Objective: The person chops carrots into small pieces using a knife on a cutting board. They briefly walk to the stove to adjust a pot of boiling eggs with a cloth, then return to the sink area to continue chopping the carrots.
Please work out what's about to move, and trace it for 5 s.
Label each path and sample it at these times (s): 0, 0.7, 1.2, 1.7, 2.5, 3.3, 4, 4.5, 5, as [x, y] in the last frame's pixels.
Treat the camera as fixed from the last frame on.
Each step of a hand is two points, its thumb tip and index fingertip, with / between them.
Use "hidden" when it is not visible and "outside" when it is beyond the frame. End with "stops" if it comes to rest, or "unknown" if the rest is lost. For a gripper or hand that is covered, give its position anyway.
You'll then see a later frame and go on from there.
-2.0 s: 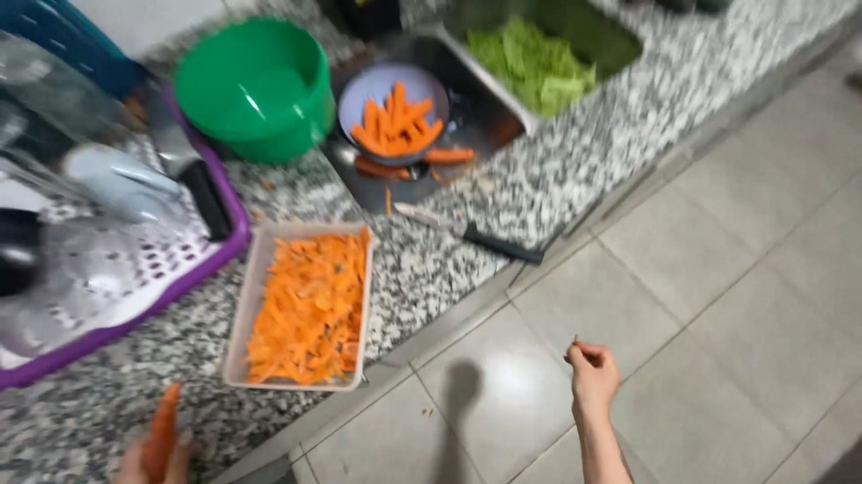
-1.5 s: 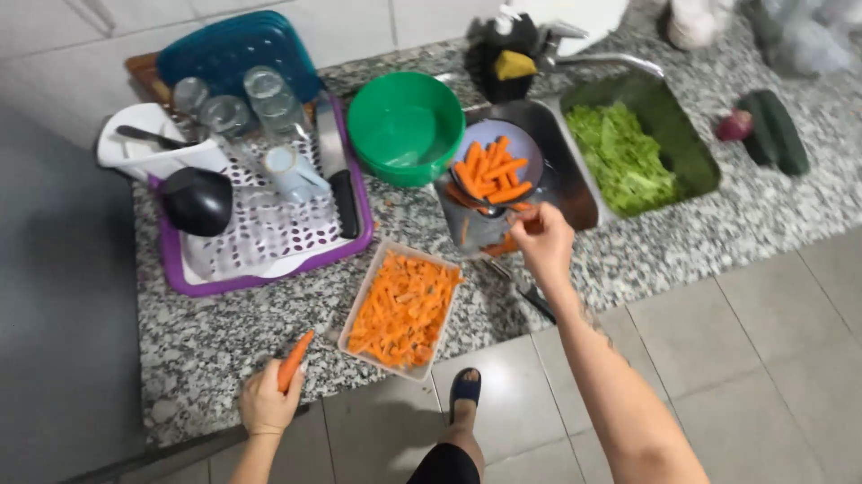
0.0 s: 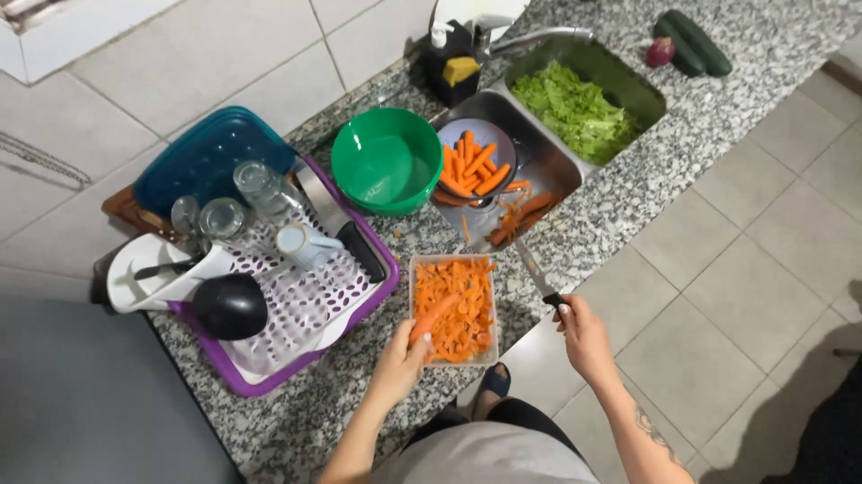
whole carrot: [430, 320] [431, 344] [426, 350] [436, 367] [429, 351] [442, 359] [422, 353] stops
black-handled peeler knife: [543, 285] [473, 337] [457, 363] [481, 320] [480, 324] [469, 317] [456, 360] [459, 353] [458, 360]
left hand: [429, 337]/[430, 336] [426, 360]/[438, 361] [416, 364]/[432, 380] [433, 368]/[422, 408] [424, 368]/[423, 377] [428, 369]/[431, 398] [421, 368]/[417, 375] [421, 369]/[414, 378] [415, 361]/[424, 381]
right hand: [564, 307]/[555, 307] [492, 354]/[490, 338] [471, 377]/[470, 358] [473, 331]/[472, 346] [497, 345]/[494, 327] [473, 332]/[466, 346] [470, 377]/[463, 354] [474, 368]/[465, 347] [472, 370]/[466, 350]

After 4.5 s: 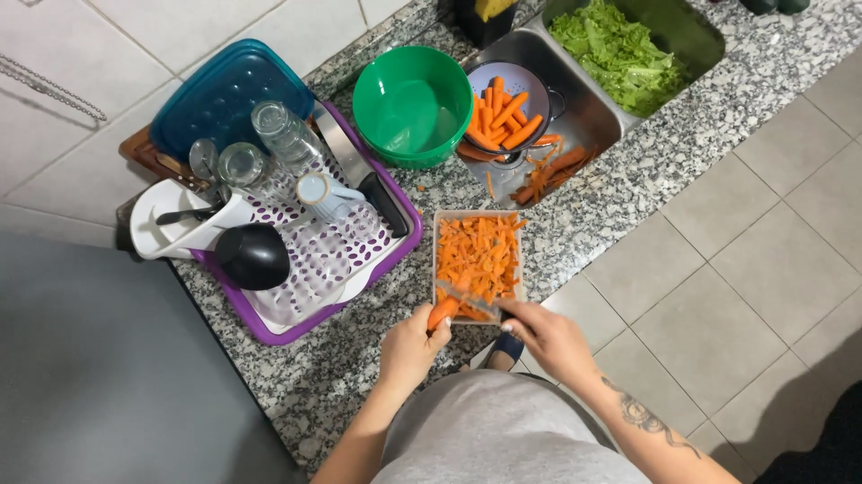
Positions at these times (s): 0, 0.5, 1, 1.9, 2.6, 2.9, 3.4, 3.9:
black-handled peeler knife: [483, 307] [482, 314] [478, 314] [478, 309] [514, 270] [483, 308] [501, 283] [493, 279]
left hand: [448, 319]/[439, 328] [442, 311]/[450, 331] [439, 306]/[451, 330] [452, 317]/[457, 326] [439, 311]/[454, 335] [443, 306]/[456, 329] [449, 316]/[455, 338] [451, 335]/[452, 321]
right hand: [503, 320]/[494, 299] [501, 321]/[494, 302] [495, 322]/[488, 301] [496, 322]/[490, 300] [524, 297]/[520, 279] [503, 320]/[494, 299] [517, 303]/[508, 286] [497, 288]/[502, 305]

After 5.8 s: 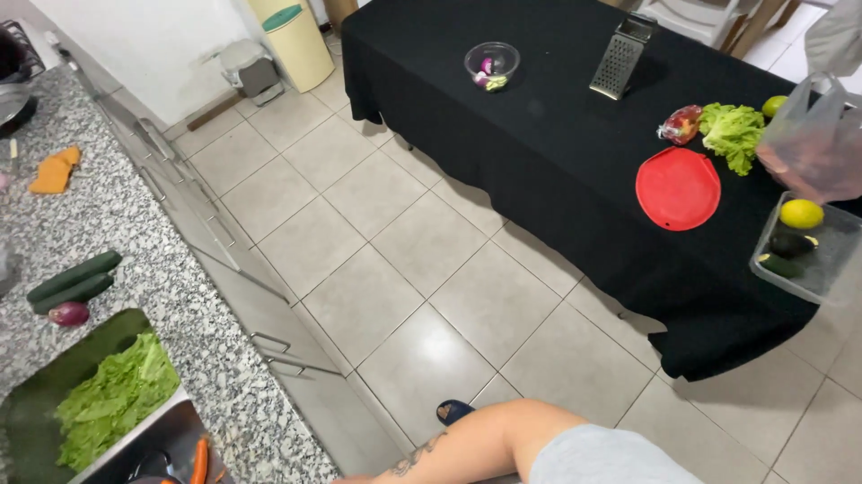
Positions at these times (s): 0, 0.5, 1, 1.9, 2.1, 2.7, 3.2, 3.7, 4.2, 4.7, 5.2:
black-handled peeler knife: hidden [381, 480] [325, 476] outside outside outside outside outside outside outside outside

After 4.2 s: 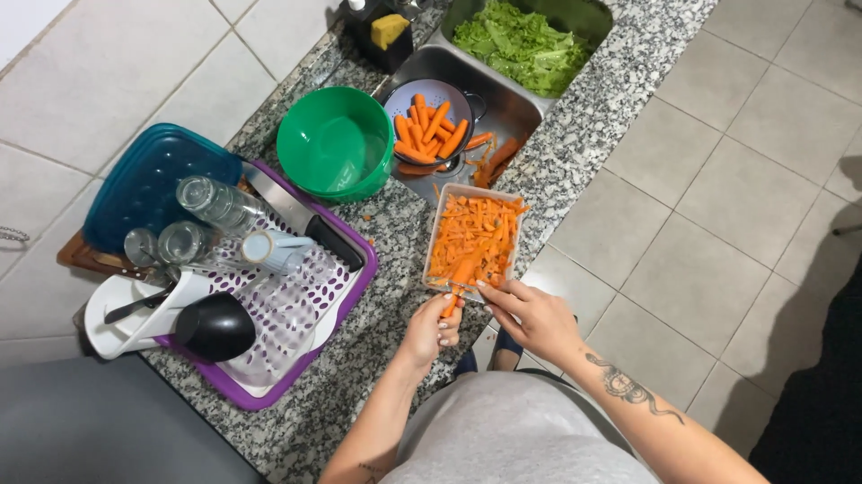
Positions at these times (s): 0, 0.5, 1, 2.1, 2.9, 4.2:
black-handled peeler knife: [471, 289] [485, 257] [473, 291] [496, 272] [494, 259] [485, 278]
left hand: [452, 298]/[463, 305] [466, 301]/[480, 308] [451, 306]/[463, 301] [450, 308]/[465, 312] stops
right hand: [491, 307]/[483, 294] [477, 269]/[474, 276] [494, 311]/[486, 295] [507, 279]/[499, 265] [506, 270]/[498, 258] [497, 287]/[490, 273]

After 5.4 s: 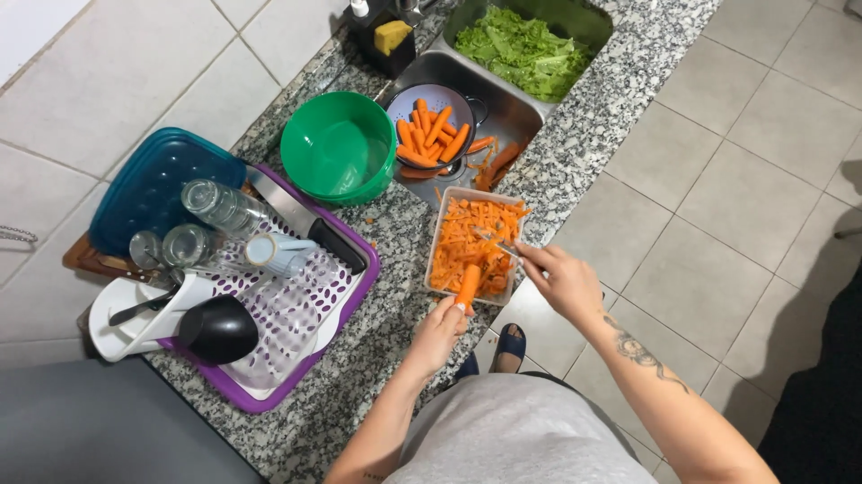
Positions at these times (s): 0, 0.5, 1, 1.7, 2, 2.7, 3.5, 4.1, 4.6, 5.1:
black-handled peeler knife: [512, 253] [510, 247] [486, 263] [484, 280] [489, 285] [471, 303] [505, 257] [503, 269] [498, 258] [491, 260]
left hand: [459, 309]/[472, 316] [459, 306]/[470, 312] [462, 308]/[477, 312] [457, 302]/[468, 312] [451, 300]/[464, 307] [445, 291]/[450, 312] [451, 297]/[464, 314] [457, 296]/[471, 317] [456, 291]/[457, 279] [461, 297]/[463, 283]
right hand: [522, 265]/[518, 249] [516, 257]/[512, 244] [494, 272]/[486, 261] [497, 289]/[491, 277] [500, 293]/[491, 280] [485, 312]/[476, 302] [515, 266]/[508, 252] [518, 280]/[508, 266] [505, 267]/[504, 273] [486, 273]/[494, 279]

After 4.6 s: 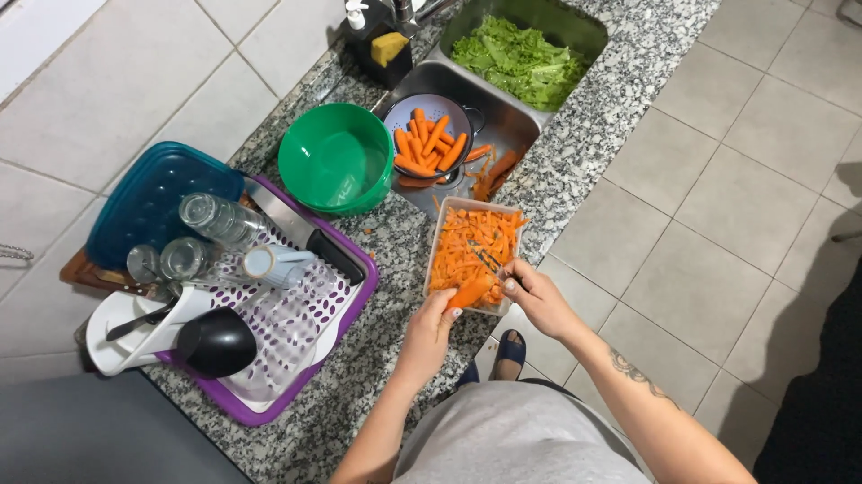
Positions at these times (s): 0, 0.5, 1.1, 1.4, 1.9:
whole carrot: [467, 293] [471, 296] [456, 283] [455, 287] [486, 206]
black-handled peeler knife: [496, 268] [488, 271] [490, 277] [497, 269] [523, 184]
right hand: [503, 277]/[502, 283] [484, 284]/[492, 289] [495, 247]/[479, 283] [473, 267]/[473, 274] [491, 205]/[498, 192]

